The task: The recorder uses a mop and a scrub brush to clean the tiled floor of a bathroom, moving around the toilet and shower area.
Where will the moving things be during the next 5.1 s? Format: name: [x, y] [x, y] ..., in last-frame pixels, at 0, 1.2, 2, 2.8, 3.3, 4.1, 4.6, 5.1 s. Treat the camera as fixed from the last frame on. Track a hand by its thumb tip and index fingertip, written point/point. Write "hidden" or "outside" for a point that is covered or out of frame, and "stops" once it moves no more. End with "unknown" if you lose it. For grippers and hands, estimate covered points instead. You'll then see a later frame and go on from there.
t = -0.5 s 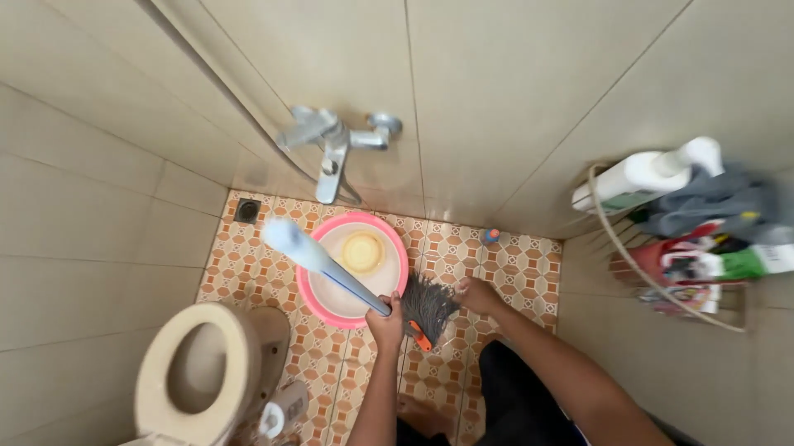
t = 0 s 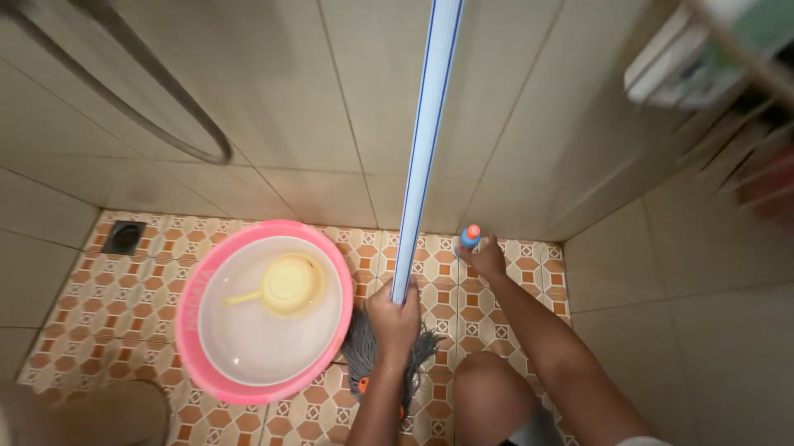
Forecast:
mop with blue handle and grey head: [407, 248] [371, 286] outside [345, 345] [444, 303] outside outside outside
pink plastic basin with yellow dipper: [264, 311] [264, 311] [309, 296] [474, 304] [496, 307] [457, 291] stops
blue bottle with orange cap: [470, 238] [558, 246] stops
left hand: [413, 279]/[412, 296] [380, 310]/[381, 313] outside [370, 373]/[376, 393] [455, 321]/[448, 343] outside outside outside
right hand: [458, 249]/[490, 230] [456, 267]/[478, 273] [376, 282]/[381, 285] [553, 298]/[557, 303] [586, 310]/[591, 310] [273, 372]/[272, 354] outside outside

